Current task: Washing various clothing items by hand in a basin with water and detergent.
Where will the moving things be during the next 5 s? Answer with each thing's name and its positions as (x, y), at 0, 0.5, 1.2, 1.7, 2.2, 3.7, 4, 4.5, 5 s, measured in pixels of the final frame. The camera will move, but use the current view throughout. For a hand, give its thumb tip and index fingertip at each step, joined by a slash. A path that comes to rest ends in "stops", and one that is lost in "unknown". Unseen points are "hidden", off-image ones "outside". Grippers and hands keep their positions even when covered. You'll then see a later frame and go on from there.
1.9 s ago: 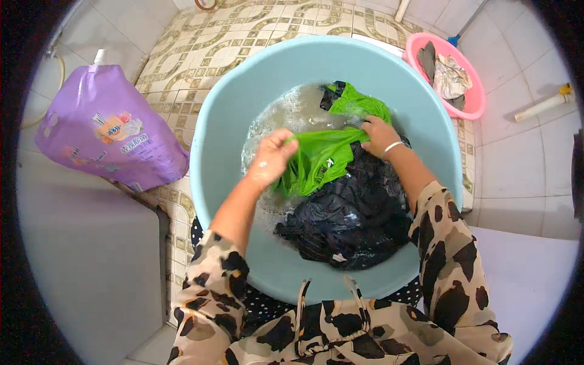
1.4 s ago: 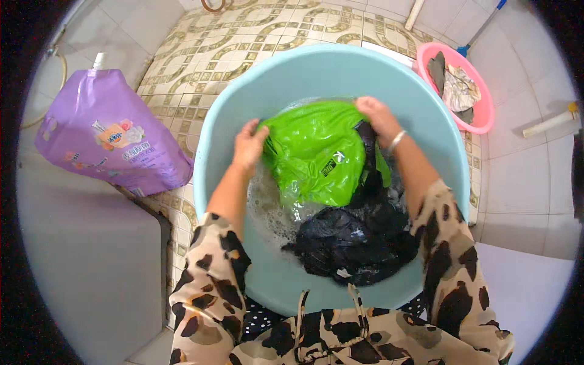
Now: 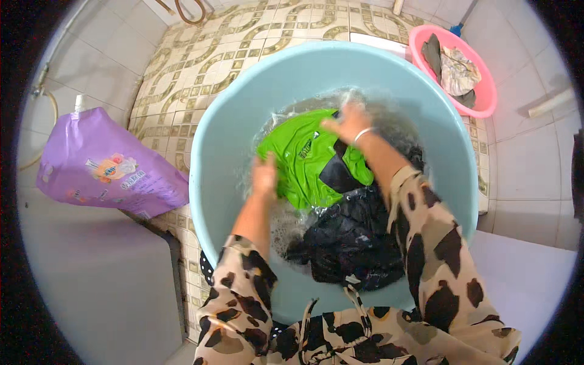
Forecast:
green polo shirt with black collar: (310, 157) (298, 162) (324, 148) (316, 154) (287, 173) (290, 166) (346, 171) (349, 175) (412, 132)
left hand: (274, 154)/(271, 155) (265, 144)/(276, 143) (274, 127)/(275, 117) (277, 162)/(266, 158) (240, 149)/(275, 139) (260, 144)/(286, 137) (312, 142)/(331, 143) (324, 145)/(325, 114) (297, 159)/(311, 157)
right hand: (330, 120)/(345, 105) (308, 142)/(301, 131) (367, 110)/(378, 109) (342, 128)/(345, 116) (270, 213)/(266, 200) (263, 206)/(272, 201) (338, 142)/(345, 145) (369, 135)/(358, 128) unknown

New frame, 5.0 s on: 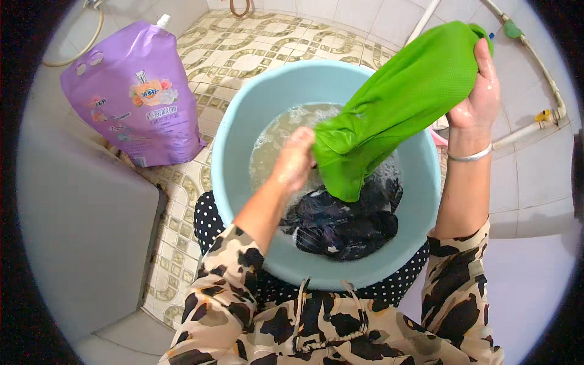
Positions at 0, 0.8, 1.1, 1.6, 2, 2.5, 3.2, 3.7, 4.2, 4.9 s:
green polo shirt with black collar: (392, 109) (310, 166) (306, 154) (311, 173) (310, 153) (306, 163) (307, 143) (306, 156) (315, 152) (330, 186)
left hand: (307, 132)/(317, 133) (296, 154)/(292, 150) (274, 129)/(269, 132) (295, 126)/(308, 129) (298, 138)/(288, 134) (263, 124)/(276, 124) (274, 116)/(283, 123) (271, 124)/(277, 128) (281, 122)/(300, 127) (309, 247)/(312, 240)
right hand: (475, 42)/(448, 32) (319, 142)/(324, 129) (316, 126)/(319, 113) (300, 133)/(306, 135) (320, 132)/(325, 124) (295, 138)/(291, 126) (341, 115)/(348, 114) (313, 128)/(316, 120) (283, 145)/(289, 149) (382, 188)/(386, 188)

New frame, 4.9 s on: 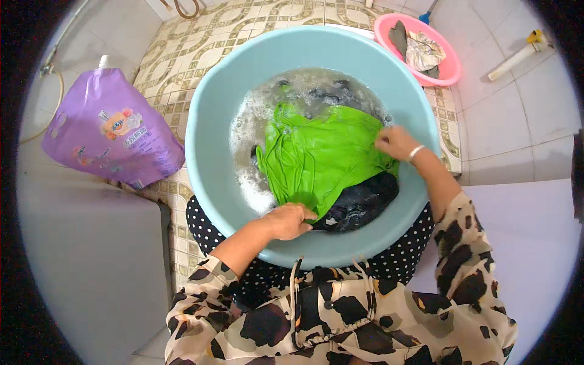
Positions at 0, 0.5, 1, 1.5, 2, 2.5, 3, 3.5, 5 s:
green polo shirt with black collar: (319, 157) (323, 161) (322, 158) (302, 110) (310, 127) (306, 134) (308, 138) (309, 146) (302, 131)
left hand: (309, 225)/(312, 217) (299, 172)/(291, 171) (268, 175)/(263, 179) (222, 102)/(211, 100) (284, 118)/(272, 110) (255, 107)/(259, 111) (274, 105)/(287, 105) (274, 117)/(277, 123) (261, 112)/(259, 116)
right hand: (377, 147)/(382, 146) (358, 125)/(364, 126) (366, 95)/(365, 93) (367, 41)/(370, 34) (317, 105)/(325, 78) (296, 101)/(297, 84) (284, 99)/(289, 104) (312, 103)/(315, 98) (324, 83)/(332, 79)

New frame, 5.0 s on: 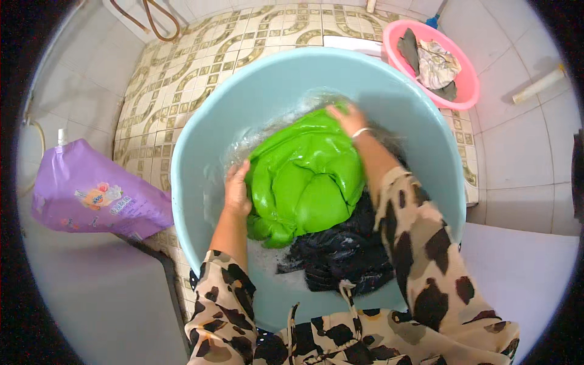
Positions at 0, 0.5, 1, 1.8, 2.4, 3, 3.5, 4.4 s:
green polo shirt with black collar: (306, 175) (313, 185) (316, 228) (299, 227) (274, 227) (297, 153) (303, 156) (317, 189)
left hand: (256, 160)/(255, 159) (253, 156)/(284, 153) (311, 229)/(292, 201) (235, 205)/(265, 189) (284, 196)/(304, 199) (216, 132)/(220, 122) (289, 219)/(282, 199) (295, 249)/(287, 231)
right hand: (328, 114)/(336, 106) (254, 200)/(262, 200) (311, 167)/(320, 165) (308, 220)/(302, 197) (289, 209)/(300, 205) (364, 81)/(361, 76) (326, 201)/(321, 172) (371, 200)/(374, 199)

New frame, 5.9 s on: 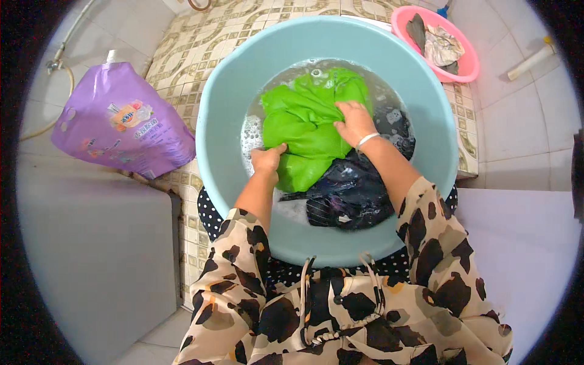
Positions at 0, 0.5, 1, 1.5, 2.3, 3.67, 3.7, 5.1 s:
green polo shirt with black collar: (312, 126) (311, 126) (327, 135) (339, 127) (323, 129) (334, 129) (333, 128) (327, 115)
left hand: (284, 146)/(272, 148) (252, 138)/(256, 134) (264, 143)/(270, 134) (303, 134)/(322, 129) (291, 138)/(311, 132) (309, 138)/(327, 136) (309, 138)/(326, 135) (274, 136)/(273, 138)
right hand: (341, 120)/(341, 109) (361, 101)/(359, 102) (363, 123)/(360, 122) (299, 132)/(307, 138) (311, 129)/(309, 121) (298, 135)/(302, 137) (298, 132)/(305, 136) (394, 120)/(390, 113)

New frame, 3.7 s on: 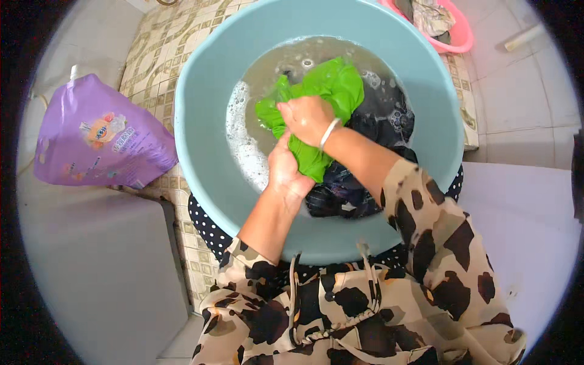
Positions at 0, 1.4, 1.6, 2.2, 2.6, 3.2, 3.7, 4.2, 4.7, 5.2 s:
green polo shirt with black collar: (314, 111) (306, 96) (321, 96) (302, 102) (322, 95) outside (309, 67) (297, 71) (295, 63) outside
left hand: (288, 126)/(307, 120) (251, 127)/(250, 129) (261, 122)/(259, 126) (287, 144)/(279, 143) (260, 88)/(261, 83) unknown
right hand: (275, 122)/(283, 125) (382, 93)/(376, 86) (406, 76)/(402, 63) (327, 114)/(316, 107) (348, 64)/(351, 44) unknown

